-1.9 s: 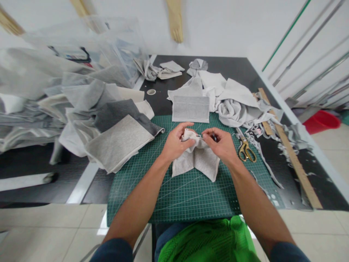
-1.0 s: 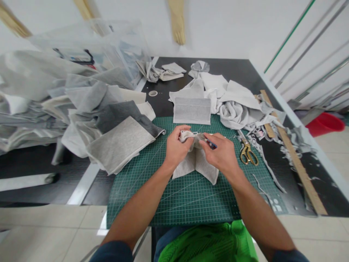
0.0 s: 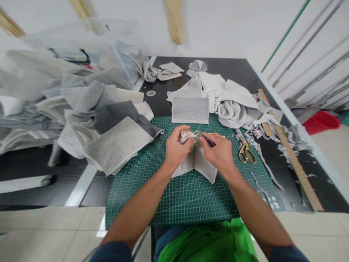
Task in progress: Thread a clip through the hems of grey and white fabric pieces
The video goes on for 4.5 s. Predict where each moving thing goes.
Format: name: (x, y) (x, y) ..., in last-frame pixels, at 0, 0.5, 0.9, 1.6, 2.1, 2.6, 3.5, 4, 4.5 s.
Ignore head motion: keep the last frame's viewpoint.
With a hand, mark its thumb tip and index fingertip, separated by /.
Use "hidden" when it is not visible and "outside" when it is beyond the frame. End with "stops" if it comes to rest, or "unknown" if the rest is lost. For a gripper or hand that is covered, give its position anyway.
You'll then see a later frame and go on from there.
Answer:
left hand: (192, 138)/(189, 128) (191, 136)/(188, 127) (192, 137)/(188, 128) (192, 137)/(189, 129) (191, 139)/(191, 131) (192, 135)/(192, 137) (195, 137)/(196, 139) (188, 133)/(189, 132) (192, 138)/(188, 129)

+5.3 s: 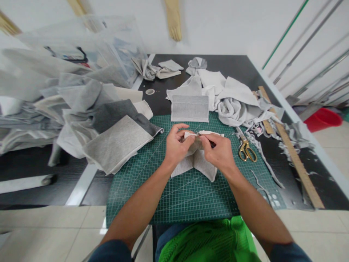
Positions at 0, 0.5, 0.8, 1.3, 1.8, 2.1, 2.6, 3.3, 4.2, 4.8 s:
small dark thread snips: (207, 140) (208, 139) (207, 138) (204, 135) (206, 140) (206, 140) (205, 140) (204, 141) (222, 132) (222, 135)
left hand: (196, 137)/(188, 128) (195, 137)/(189, 129) (196, 138)/(188, 129) (196, 138)/(188, 129) (195, 137)/(188, 129) (196, 137)/(189, 128) (195, 138)/(187, 128) (195, 138)/(188, 129) (190, 135)/(184, 127) (180, 131)/(183, 126)
right hand: (201, 139)/(197, 141) (199, 139)/(197, 139) (198, 140)/(197, 136) (201, 137)/(199, 134) (199, 141)/(196, 139) (198, 141)/(196, 139) (198, 141)/(195, 139) (197, 142)/(195, 138) (214, 129)/(211, 127) (217, 140)/(208, 130)

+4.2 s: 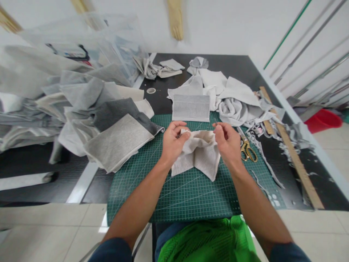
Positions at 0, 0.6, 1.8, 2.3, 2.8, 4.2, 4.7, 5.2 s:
light grey fabric piece: (195, 151) (195, 150) (190, 148) (190, 154) (190, 159) stops
small dark thread snips: (223, 132) (223, 134) (216, 131) (210, 136) (207, 141) (212, 135) stops
left hand: (191, 134)/(186, 126) (181, 130)/(185, 125) (174, 139)/(178, 135) (200, 142)/(194, 140) (195, 139)/(201, 134) (200, 141)/(188, 145) (199, 141)/(189, 147) (196, 136)/(196, 136)
right hand: (215, 128)/(212, 127) (218, 139)/(209, 130) (209, 136)/(208, 129) (202, 139)/(202, 140) (194, 144)/(194, 135) (201, 139)/(202, 138) (199, 139)/(199, 139) (200, 137)/(201, 132)

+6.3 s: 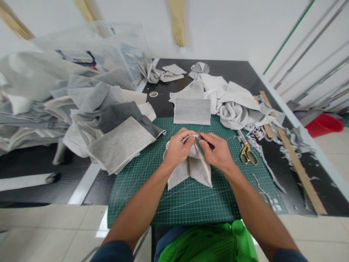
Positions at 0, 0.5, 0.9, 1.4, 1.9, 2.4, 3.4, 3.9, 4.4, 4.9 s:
light grey fabric piece: (191, 161) (191, 161) (192, 162) (191, 162) (192, 161) (192, 161) (192, 161) (192, 161) (190, 152) (199, 152)
small dark thread snips: (207, 141) (207, 142) (207, 142) (207, 142) (207, 142) (207, 142) (206, 141) (206, 141) (211, 141) (231, 141)
left hand: (196, 137)/(197, 138) (196, 138)/(198, 138) (198, 138)/(199, 139) (196, 138)/(198, 138) (197, 139)/(198, 138) (197, 138)/(198, 138) (197, 138)/(198, 137) (197, 138)/(198, 137) (184, 127)/(182, 127) (174, 122)/(173, 125)
right hand: (200, 142)/(194, 135) (200, 142)/(195, 137) (201, 141)/(196, 139) (201, 142)/(197, 136) (201, 140)/(197, 136) (202, 140)/(197, 138) (201, 140)/(197, 138) (202, 139)/(197, 138) (203, 150)/(204, 144) (220, 132)/(218, 133)

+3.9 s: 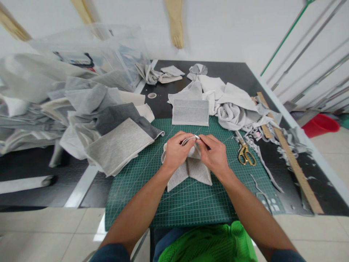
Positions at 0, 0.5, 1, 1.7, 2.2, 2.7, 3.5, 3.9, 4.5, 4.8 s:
light grey fabric piece: (190, 162) (188, 153) (197, 153) (197, 163) (198, 163) (197, 158) (200, 147) (196, 145) (170, 147) (124, 145)
small dark thread snips: (204, 143) (209, 142) (229, 142) (210, 143) (214, 140) (216, 138) (220, 136) (223, 133) (194, 132) (151, 124)
left hand: (195, 139)/(195, 138) (182, 129)/(180, 128) (172, 124)/(171, 126) (201, 146)/(202, 139) (199, 144)/(198, 150) (192, 135)/(193, 138) (184, 140)/(176, 133) (179, 137)/(182, 128) (144, 139)/(152, 142) (90, 149)/(78, 138)
right hand: (200, 141)/(195, 139) (201, 151)/(202, 145) (217, 133)/(216, 134) (199, 144)/(203, 151) (203, 139)/(202, 139) (204, 137)/(203, 141) (209, 138)/(211, 129) (214, 134)/(218, 123) (188, 136)/(187, 136) (145, 128)/(144, 122)

